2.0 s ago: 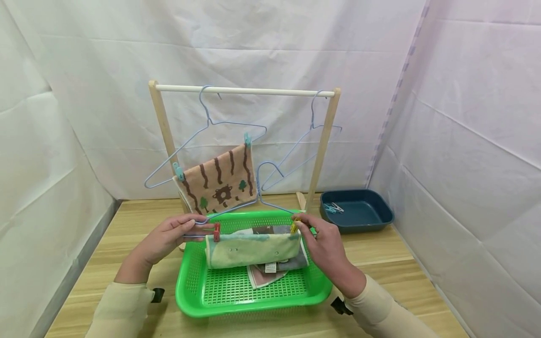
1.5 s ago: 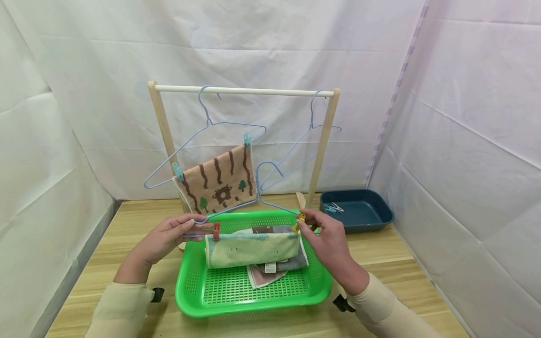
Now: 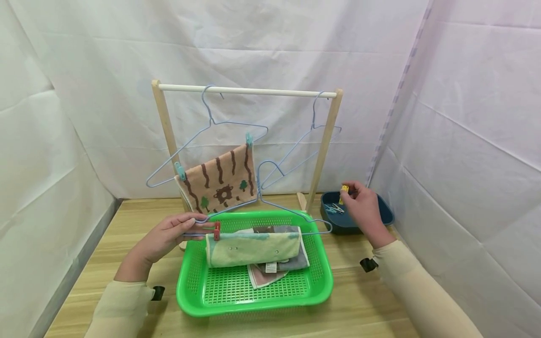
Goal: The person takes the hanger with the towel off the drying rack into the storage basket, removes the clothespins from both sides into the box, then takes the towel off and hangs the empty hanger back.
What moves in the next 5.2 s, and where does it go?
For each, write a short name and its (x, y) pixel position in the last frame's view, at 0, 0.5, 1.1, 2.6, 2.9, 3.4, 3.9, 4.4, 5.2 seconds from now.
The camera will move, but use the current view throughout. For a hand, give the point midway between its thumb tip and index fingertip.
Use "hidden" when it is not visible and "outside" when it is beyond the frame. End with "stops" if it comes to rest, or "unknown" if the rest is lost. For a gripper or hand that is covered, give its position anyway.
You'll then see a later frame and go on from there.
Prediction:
yellow clothespin: (343, 192) (348, 189) (348, 192) hidden hidden hidden (345, 211) stops
pale green and blue towel: (254, 250) (254, 250) (254, 250) (253, 249) (253, 250) (254, 250) (253, 249) (253, 248) (242, 253)
right hand: (343, 188) (348, 188) (350, 196) (349, 213) (348, 214) (349, 215) (342, 197) (287, 212) (217, 230)

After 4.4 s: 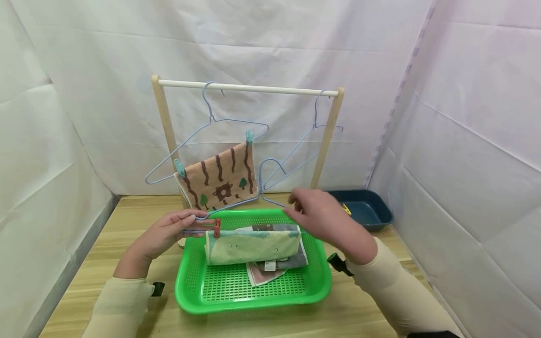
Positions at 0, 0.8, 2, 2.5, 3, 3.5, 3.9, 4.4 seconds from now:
red clothespin: (217, 228) (217, 228) (218, 229) (218, 230) (221, 226) (224, 222) (226, 221) (229, 223)
pale green and blue towel: (253, 247) (241, 251) (236, 255) (237, 254) (236, 253) (239, 253) stops
right hand: (287, 211) (216, 228) (212, 235) (212, 235) (214, 234) (217, 228) (221, 226) (223, 226)

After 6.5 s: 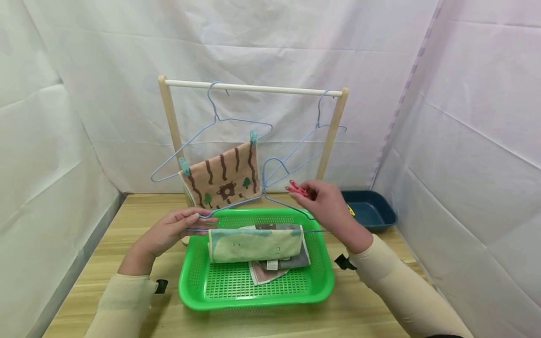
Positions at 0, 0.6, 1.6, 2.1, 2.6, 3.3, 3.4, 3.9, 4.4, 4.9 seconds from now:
red clothespin: (298, 190) (330, 186) (354, 198) (355, 203) (355, 206) stops
right hand: (294, 197) (327, 193) (358, 206) (359, 212) (359, 213) (359, 214) (359, 214) (353, 199) (330, 185) (285, 209)

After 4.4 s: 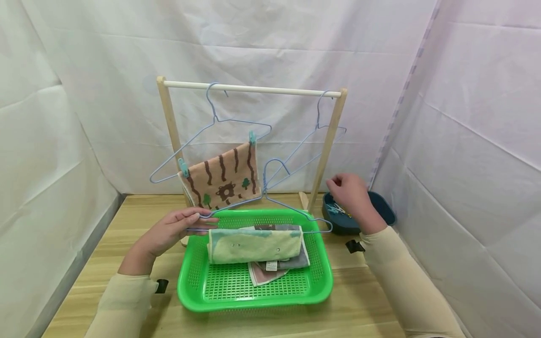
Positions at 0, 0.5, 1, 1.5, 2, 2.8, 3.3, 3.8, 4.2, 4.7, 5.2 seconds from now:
pale green and blue towel: (255, 246) (255, 246) (253, 246) (252, 246) (252, 245) (250, 239) (251, 240) (255, 238) (260, 232) (264, 225) (266, 221)
right hand: (329, 186) (284, 210) (257, 235) (256, 235) (256, 232) (259, 220) (262, 211) (264, 204) (269, 199) (274, 189) (279, 183)

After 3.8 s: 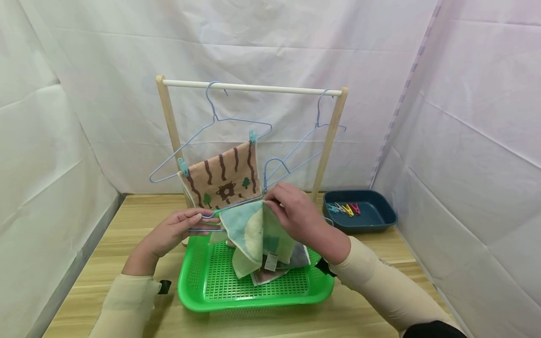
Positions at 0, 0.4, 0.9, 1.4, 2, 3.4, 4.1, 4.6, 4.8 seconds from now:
pale green and blue towel: (255, 238) (260, 232) (264, 225) (266, 221) (268, 225) (258, 246) (242, 264) (235, 267) (232, 270)
right hand: (265, 204) (269, 199) (275, 189) (280, 182) (284, 175) (265, 202) (243, 229) (236, 238) (233, 249)

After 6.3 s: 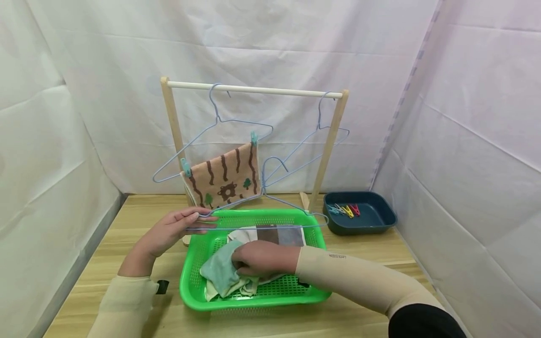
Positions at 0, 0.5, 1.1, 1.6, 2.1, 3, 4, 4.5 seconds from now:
blue wire hanger: (263, 195) (251, 187) (230, 172) (221, 159) (205, 145) (216, 127) (261, 123) (267, 126)
left hand: (203, 216) (189, 212) (166, 204) (158, 198) (144, 190) (161, 174) (211, 154) (217, 158)
right hand: (238, 274) (251, 270) (260, 258) (279, 248) (288, 243) (292, 242) (290, 246) (289, 247)

